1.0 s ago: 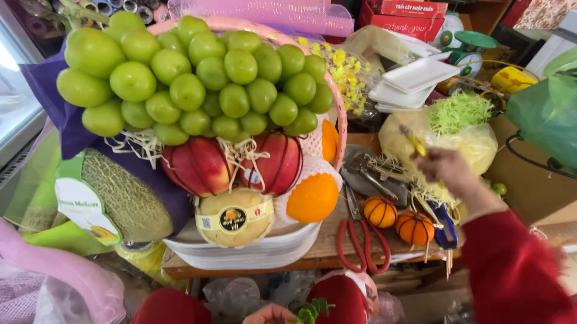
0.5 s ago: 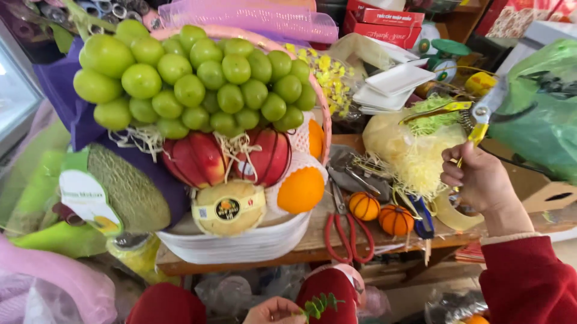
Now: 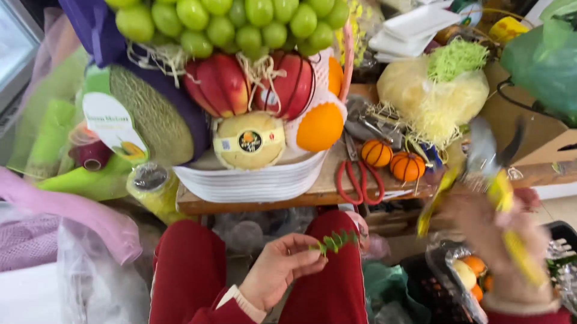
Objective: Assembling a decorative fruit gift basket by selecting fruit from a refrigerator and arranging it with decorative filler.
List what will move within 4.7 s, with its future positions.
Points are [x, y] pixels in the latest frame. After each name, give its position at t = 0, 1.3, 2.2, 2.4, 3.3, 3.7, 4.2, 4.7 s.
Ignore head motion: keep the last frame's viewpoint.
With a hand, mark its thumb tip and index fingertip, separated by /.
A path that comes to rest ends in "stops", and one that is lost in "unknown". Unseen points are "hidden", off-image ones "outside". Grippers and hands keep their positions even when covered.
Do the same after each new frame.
yellow-handled pruning shears: [482, 184] [355, 288] [350, 300] [350, 301] [349, 298] [348, 305] [363, 308] [367, 127]
green leafy sprig: [334, 242] [324, 249] [323, 265] [319, 266] [330, 256] [326, 266] [317, 261] [296, 261]
left hand: [317, 255]/[317, 246] [315, 269]/[316, 251] [318, 246]/[336, 248] [318, 248]/[331, 247] [321, 262]/[329, 247] [322, 269]/[338, 254] [315, 263]/[325, 255] [296, 254]/[303, 243]
right hand: [497, 213]/[476, 208] [355, 310]/[343, 278] [353, 318]/[346, 297] [353, 322]/[348, 300] outside/[338, 299] outside/[341, 308] outside/[353, 300] [362, 136]/[371, 111]

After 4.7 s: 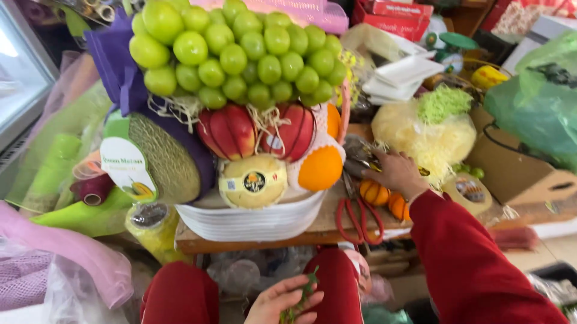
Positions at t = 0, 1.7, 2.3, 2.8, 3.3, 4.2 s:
green leafy sprig: [302, 297] [293, 273] [292, 269] [290, 265] [239, 245] [265, 198]
left hand: [302, 289]/[308, 278] [287, 279]/[293, 266] unknown
right hand: [363, 172]/[371, 148] [323, 49]/[325, 50] [316, 54]/[326, 32] [312, 111]/[313, 110] [253, 249]/[242, 225] [275, 205]/[270, 190]

